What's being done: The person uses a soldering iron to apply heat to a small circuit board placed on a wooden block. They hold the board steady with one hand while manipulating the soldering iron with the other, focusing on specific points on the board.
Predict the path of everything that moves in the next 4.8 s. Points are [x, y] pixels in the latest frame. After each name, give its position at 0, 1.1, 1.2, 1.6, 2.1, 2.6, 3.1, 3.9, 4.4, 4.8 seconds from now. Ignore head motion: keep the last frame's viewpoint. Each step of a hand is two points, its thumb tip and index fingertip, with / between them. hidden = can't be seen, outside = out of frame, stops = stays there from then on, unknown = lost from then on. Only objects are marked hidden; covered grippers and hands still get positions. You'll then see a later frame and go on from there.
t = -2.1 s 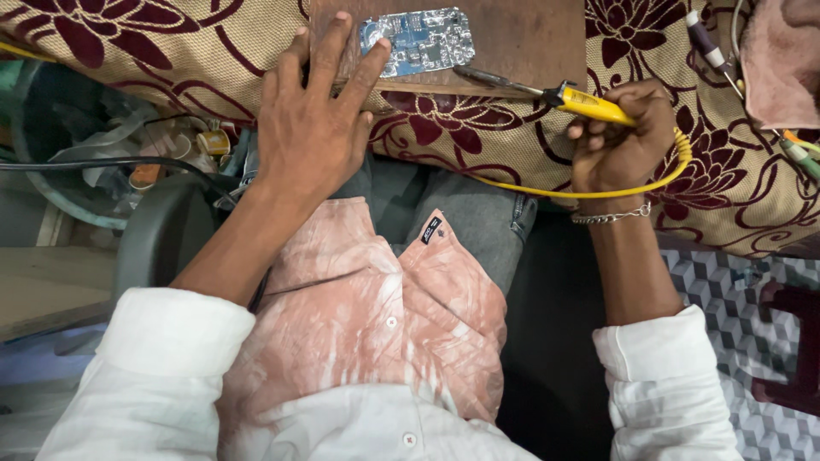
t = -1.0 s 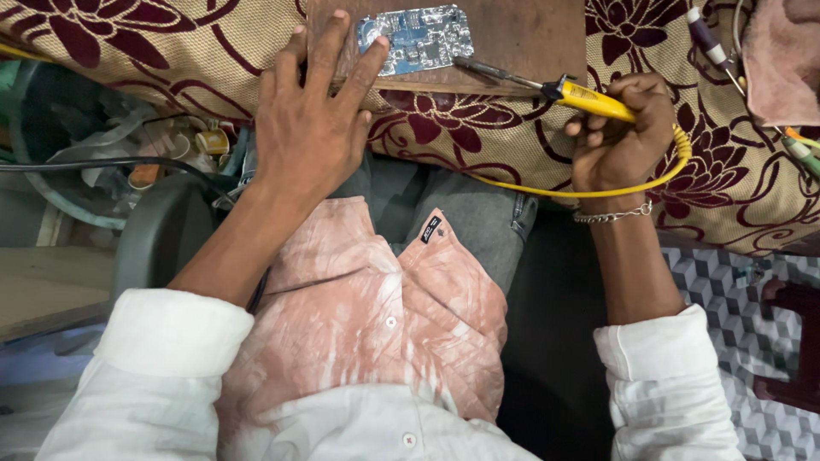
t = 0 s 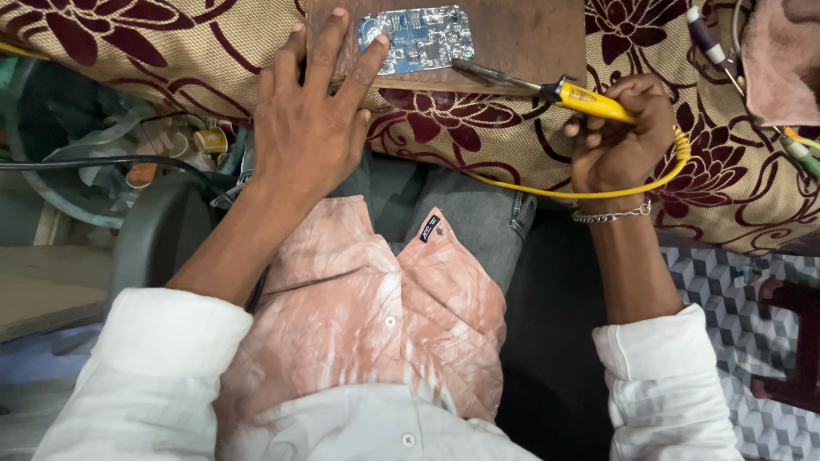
yellow soldering iron: [571, 96] [566, 95] [566, 95] [564, 95] [563, 97] [561, 97] [560, 96] [562, 94] [554, 71] [585, 48]
right hand: [641, 92]/[624, 99] [633, 94]/[619, 95] [633, 95]/[618, 96] [630, 96]/[612, 99] [628, 94]/[609, 98] [625, 96]/[609, 98] [625, 95]/[606, 98] [632, 88]/[613, 93] [587, 96]/[596, 79] [663, 75]/[624, 49]

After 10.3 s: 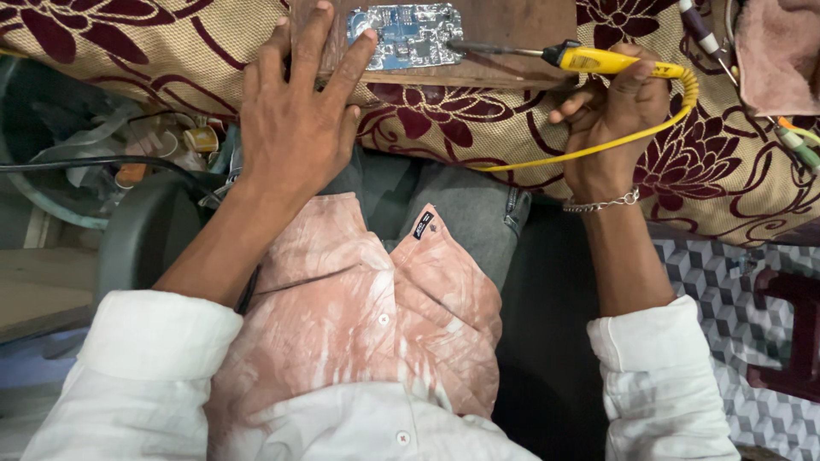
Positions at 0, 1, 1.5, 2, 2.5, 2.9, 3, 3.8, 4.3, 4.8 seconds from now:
right hand: [651, 62]/[615, 54] [647, 60]/[611, 53] [670, 59]/[623, 53] [664, 55]/[620, 49] [664, 50]/[617, 48] [667, 49]/[623, 43] [665, 49]/[621, 46] [676, 48]/[627, 45] [664, 47]/[620, 41] [663, 46]/[620, 40]

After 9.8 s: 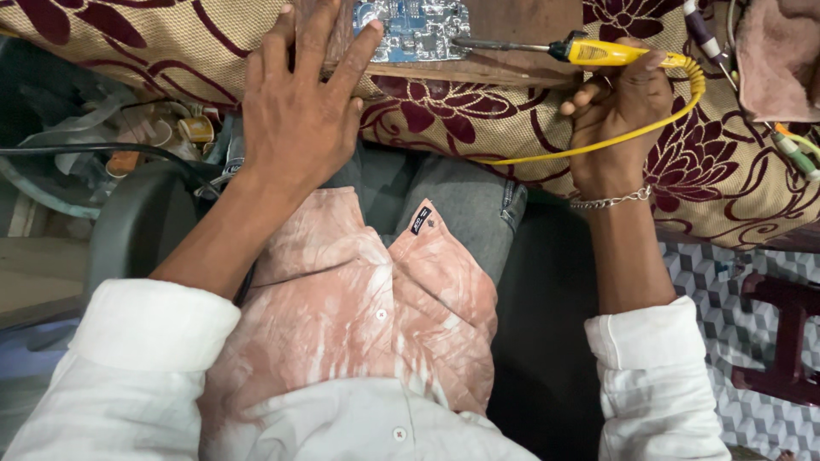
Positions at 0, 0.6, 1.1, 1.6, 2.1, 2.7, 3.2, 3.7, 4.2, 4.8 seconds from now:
yellow soldering iron: [579, 53] [573, 50] [571, 52] [574, 53] [580, 51] [581, 52] [593, 53] [585, 44] [580, 43] [566, 37]
right hand: [665, 57]/[617, 51] [658, 57]/[616, 45] [655, 59]/[610, 51] [660, 55]/[618, 44] [662, 56]/[618, 46] [669, 57]/[620, 51] [692, 59]/[627, 63] [675, 55]/[623, 49] [661, 52]/[613, 52] [638, 50]/[602, 51]

